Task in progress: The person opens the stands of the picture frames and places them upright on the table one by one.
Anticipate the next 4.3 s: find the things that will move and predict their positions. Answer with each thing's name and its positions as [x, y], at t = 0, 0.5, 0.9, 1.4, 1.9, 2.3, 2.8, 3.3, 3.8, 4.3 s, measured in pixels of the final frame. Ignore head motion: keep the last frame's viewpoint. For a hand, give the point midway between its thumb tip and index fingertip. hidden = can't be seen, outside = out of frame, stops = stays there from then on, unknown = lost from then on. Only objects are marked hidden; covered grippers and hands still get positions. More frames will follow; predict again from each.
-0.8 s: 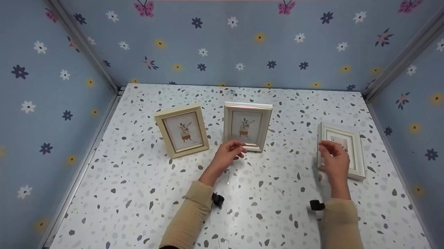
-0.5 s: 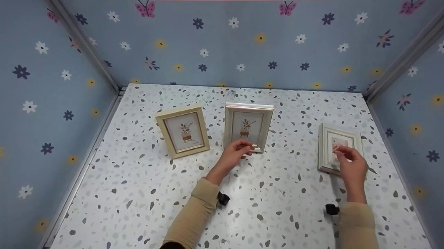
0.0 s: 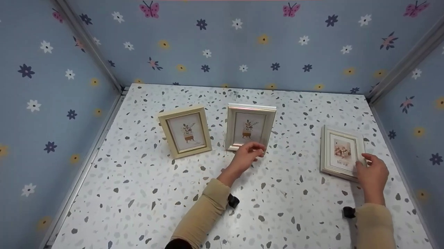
left hand: [258, 146] [258, 146] [262, 149] [264, 152] [262, 152] [261, 151] [261, 151] [261, 151] [262, 151] [271, 149]

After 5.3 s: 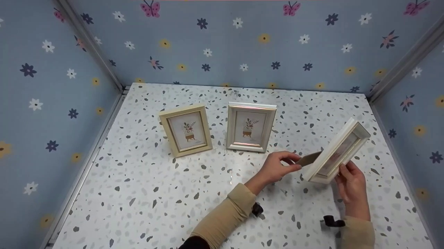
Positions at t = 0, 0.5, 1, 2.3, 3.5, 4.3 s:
white picture frame with pink flower photo: [338, 152] [339, 154] [339, 161] [339, 160] [336, 142] [331, 139]
left hand: [295, 159] [294, 157] [290, 152] [285, 147] [302, 148] [301, 145]
right hand: [335, 156] [335, 158] [335, 160] [341, 160] [346, 150] [340, 149]

